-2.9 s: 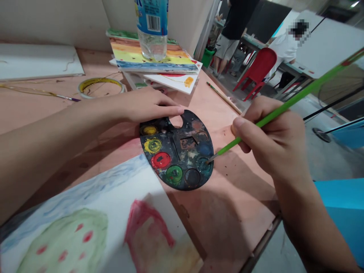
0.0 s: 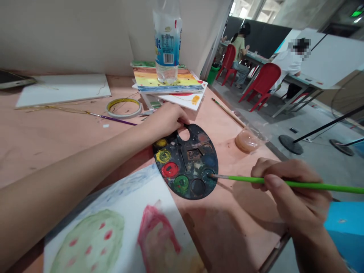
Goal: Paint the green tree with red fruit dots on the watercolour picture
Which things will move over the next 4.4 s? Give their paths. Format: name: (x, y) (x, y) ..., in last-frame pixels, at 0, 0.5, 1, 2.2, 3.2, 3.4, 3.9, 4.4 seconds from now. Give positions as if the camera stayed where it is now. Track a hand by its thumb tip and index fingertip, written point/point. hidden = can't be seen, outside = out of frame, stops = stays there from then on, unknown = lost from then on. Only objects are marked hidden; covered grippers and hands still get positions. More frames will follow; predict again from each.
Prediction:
green-handled paintbrush: (289, 184) (285, 186) (295, 182) (298, 178) (311, 177) (312, 177) (314, 182) (316, 184)
left hand: (181, 125)/(189, 124) (181, 125)/(189, 125) (182, 124)/(189, 125) (181, 126)/(189, 125) (197, 148)/(195, 147) (197, 150)/(195, 148) (203, 143)/(207, 148) (200, 146)/(206, 156)
right hand: (263, 178)/(267, 189) (261, 178)/(264, 190) (259, 176)/(262, 184) (259, 172)/(261, 181) (260, 170)/(263, 183) (260, 170)/(262, 182) (261, 172)/(263, 181) (261, 173)/(263, 181)

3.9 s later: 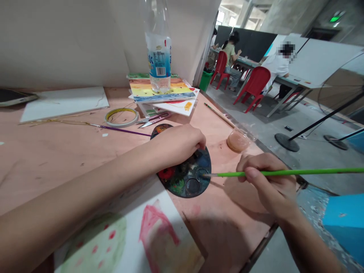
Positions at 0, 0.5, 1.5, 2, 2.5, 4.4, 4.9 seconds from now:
green-handled paintbrush: (286, 173) (287, 174) (286, 166) (284, 166) (286, 176) (271, 157) (278, 161)
left hand: (197, 146)/(201, 150) (194, 149)/(200, 158) unknown
right hand: (245, 168)/(246, 176) (246, 169)/(247, 176) (244, 165)/(246, 175) (243, 167)/(244, 178) (253, 172)/(250, 181) (244, 152)/(254, 168) (242, 155)/(253, 171)

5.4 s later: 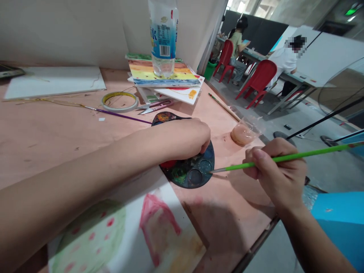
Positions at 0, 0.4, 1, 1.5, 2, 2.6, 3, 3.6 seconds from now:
green-handled paintbrush: (288, 158) (284, 161) (284, 162) (286, 157) (284, 158) (285, 132) (285, 150) (285, 170)
right hand: (252, 149)/(263, 167) (245, 155)/(251, 171) (244, 154)/(249, 169) (256, 147)/(263, 165) (252, 150)/(260, 168) (241, 135)/(245, 149) (251, 144)/(255, 159) (256, 168)/(255, 174)

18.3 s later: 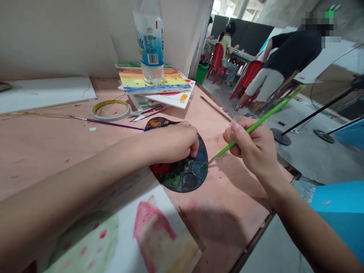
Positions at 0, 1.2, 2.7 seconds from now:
green-handled paintbrush: (257, 124) (263, 148) (243, 134)
right hand: (233, 123)/(236, 145) (226, 160)/(225, 164) (216, 135)/(228, 156)

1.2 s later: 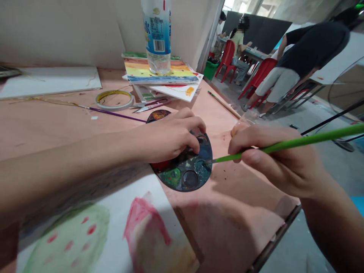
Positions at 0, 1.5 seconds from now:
green-handled paintbrush: (287, 144) (257, 129)
right hand: (236, 157)/(234, 163) (224, 129)/(237, 155)

